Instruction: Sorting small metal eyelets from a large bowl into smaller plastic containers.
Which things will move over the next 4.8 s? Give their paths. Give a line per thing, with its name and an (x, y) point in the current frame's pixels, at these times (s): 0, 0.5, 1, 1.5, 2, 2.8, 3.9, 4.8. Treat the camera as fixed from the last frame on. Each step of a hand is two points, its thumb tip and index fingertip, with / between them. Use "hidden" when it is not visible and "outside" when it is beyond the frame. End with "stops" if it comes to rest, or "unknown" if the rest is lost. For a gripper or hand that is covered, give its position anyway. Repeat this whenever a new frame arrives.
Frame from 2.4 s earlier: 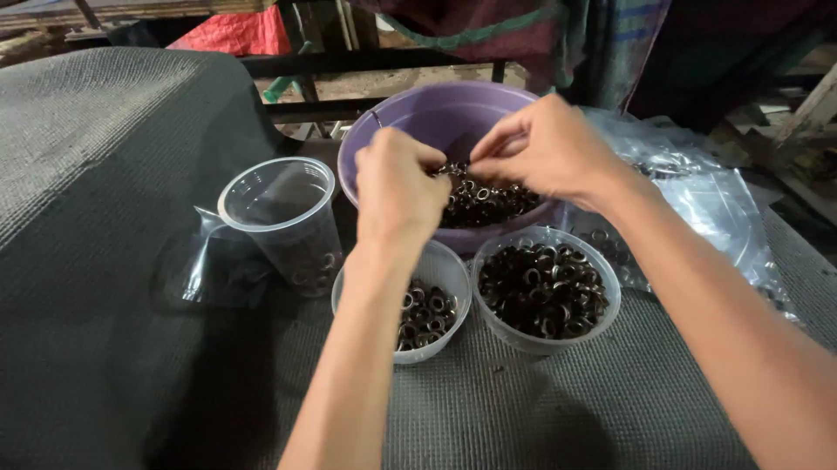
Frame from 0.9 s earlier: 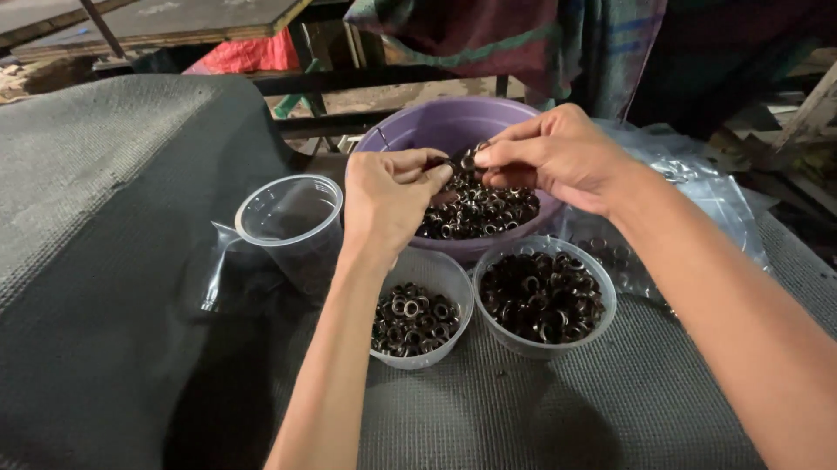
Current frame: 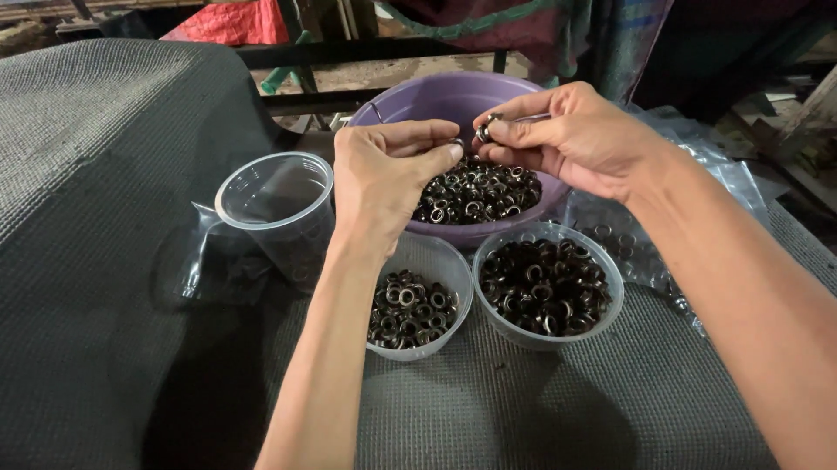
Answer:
left hand: (465, 152)/(459, 130) (489, 145)/(478, 123) (464, 132)/(468, 130) (450, 156)/(443, 148) (430, 201)/(423, 171) (444, 135)/(446, 129) (458, 144)/(450, 123) (463, 150)/(476, 130)
right hand: (491, 138)/(473, 126) (485, 137)/(477, 130) (486, 137)/(481, 130) (479, 159)/(483, 147) (465, 166)/(468, 160) (462, 153)/(461, 135) (481, 134)/(481, 122) (477, 138)/(478, 93)

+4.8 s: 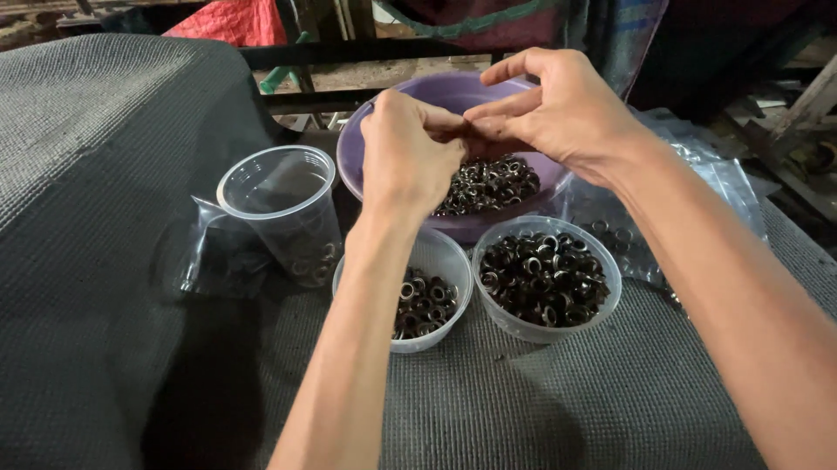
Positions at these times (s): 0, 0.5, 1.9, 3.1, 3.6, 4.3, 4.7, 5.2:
left hand: (462, 144)/(475, 124) (329, 151)/(322, 152) (450, 149)/(466, 128) (423, 208)/(433, 198) (410, 181)/(429, 178) (460, 150)/(462, 140) (450, 143)/(456, 140) (446, 126)/(451, 126)
right hand: (477, 132)/(477, 88) (465, 198)/(462, 187) (471, 142)/(463, 129) (474, 175)/(465, 160) (450, 216)/(435, 209) (469, 146)/(463, 141) (471, 142)/(463, 138) (476, 133)/(470, 124)

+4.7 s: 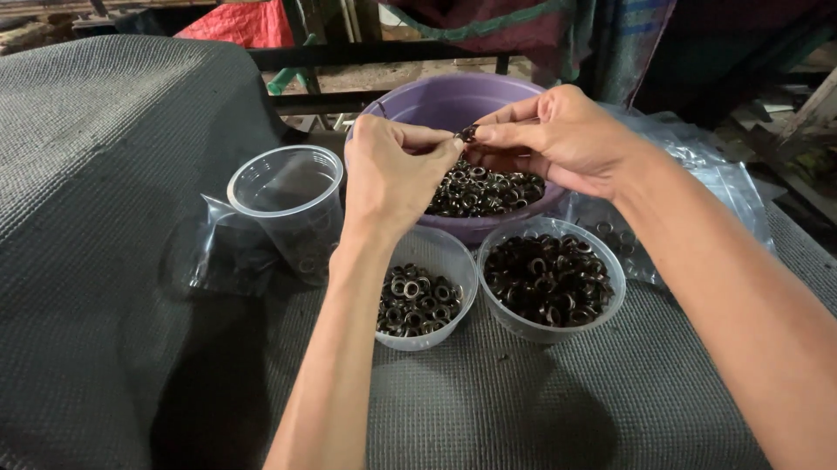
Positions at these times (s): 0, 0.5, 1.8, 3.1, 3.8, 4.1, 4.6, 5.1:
left hand: (457, 143)/(464, 140) (454, 126)/(459, 126) (332, 142)/(351, 139) (468, 132)/(460, 119) (471, 139)/(462, 120) (481, 131)/(476, 122) (475, 138)/(473, 116) (468, 138)/(477, 167)
right hand: (478, 143)/(470, 138) (483, 134)/(477, 125) (404, 210)/(396, 205) (481, 133)/(476, 132) (483, 134)/(484, 123) (481, 143)/(478, 126) (482, 142)/(475, 125) (483, 137)/(474, 125)

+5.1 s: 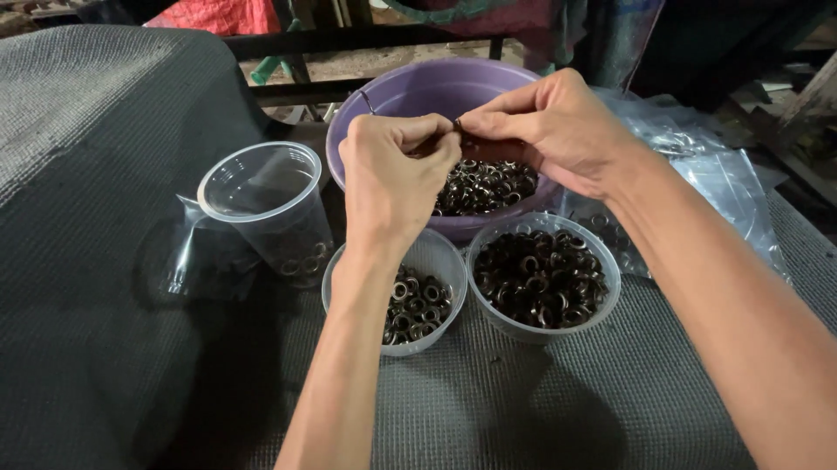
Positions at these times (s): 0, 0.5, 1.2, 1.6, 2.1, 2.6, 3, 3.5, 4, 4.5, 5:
dark metal eyelet: (456, 124) (477, 111) (475, 106) hidden hidden hidden hidden hidden hidden hidden hidden
left hand: (450, 135)/(460, 166) (450, 127)/(450, 108) (447, 120)/(447, 106) (409, 154)/(415, 142) (398, 183)/(412, 161) (437, 120)/(443, 102) (437, 119)/(440, 98) (438, 129)/(437, 99) (437, 117)/(432, 100) (442, 121)/(437, 107) (408, 87)/(415, 76)
right hand: (467, 132)/(458, 119) (485, 104)/(480, 110) (481, 112)/(473, 108) (459, 125)/(463, 130) (464, 129)/(472, 132) (474, 108)/(452, 116) (470, 123)/(450, 116) (469, 140)/(460, 114) (455, 146)/(453, 127) (456, 136)/(459, 129) (468, 123)/(466, 114)

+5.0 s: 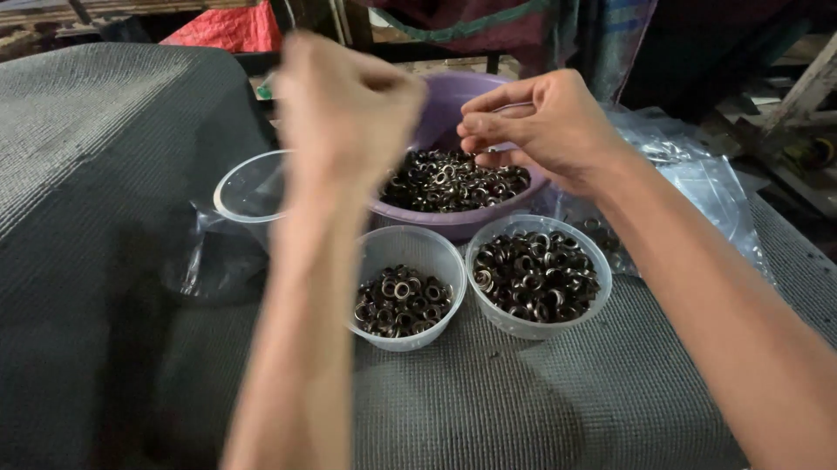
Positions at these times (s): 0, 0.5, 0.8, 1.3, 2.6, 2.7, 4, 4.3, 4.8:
left hand: (410, 97)/(416, 87) (312, 167)/(296, 155) (349, 115)/(352, 107) (447, 149)/(438, 131) (447, 156)/(452, 142) (450, 155)/(454, 145) (450, 145)/(442, 129) (456, 145)/(442, 123) (471, 136)/(459, 123)
right hand: (465, 129)/(463, 122) (422, 210)/(420, 203) (433, 183)/(430, 184) (459, 149)/(451, 141) (453, 143)/(452, 134) (456, 148)/(455, 139) (448, 146)/(449, 129) (465, 109)/(474, 98) (460, 96)/(466, 93)

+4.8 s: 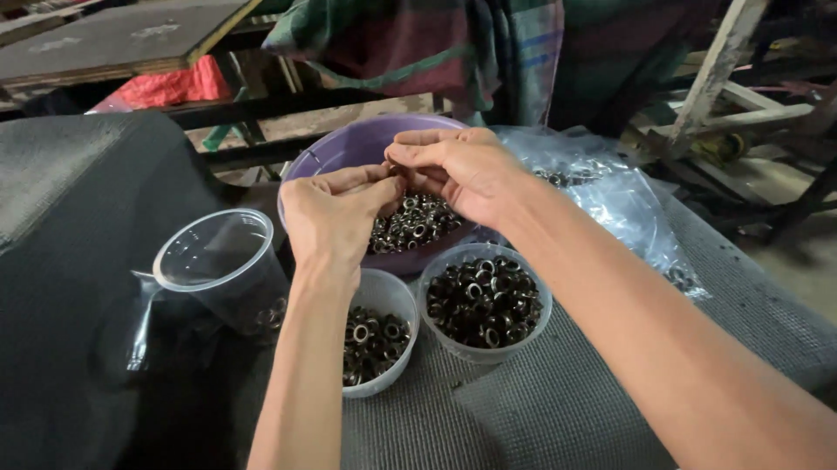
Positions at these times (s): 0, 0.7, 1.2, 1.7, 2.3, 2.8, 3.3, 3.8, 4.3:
left hand: (404, 184)/(393, 171) (399, 187)/(382, 167) (384, 175)/(375, 170) (390, 166)/(384, 171) (364, 254)/(367, 227) (364, 222)/(374, 213) (388, 199)/(384, 181) (384, 196)/(381, 177) (368, 186)/(379, 166)
right hand: (391, 148)/(398, 142) (377, 163)/(389, 164) (397, 157)/(401, 153) (386, 193)/(381, 179) (414, 234)/(399, 225) (408, 227)/(406, 222) (385, 187)/(380, 182) (387, 193)/(374, 175) (377, 177)/(376, 170)

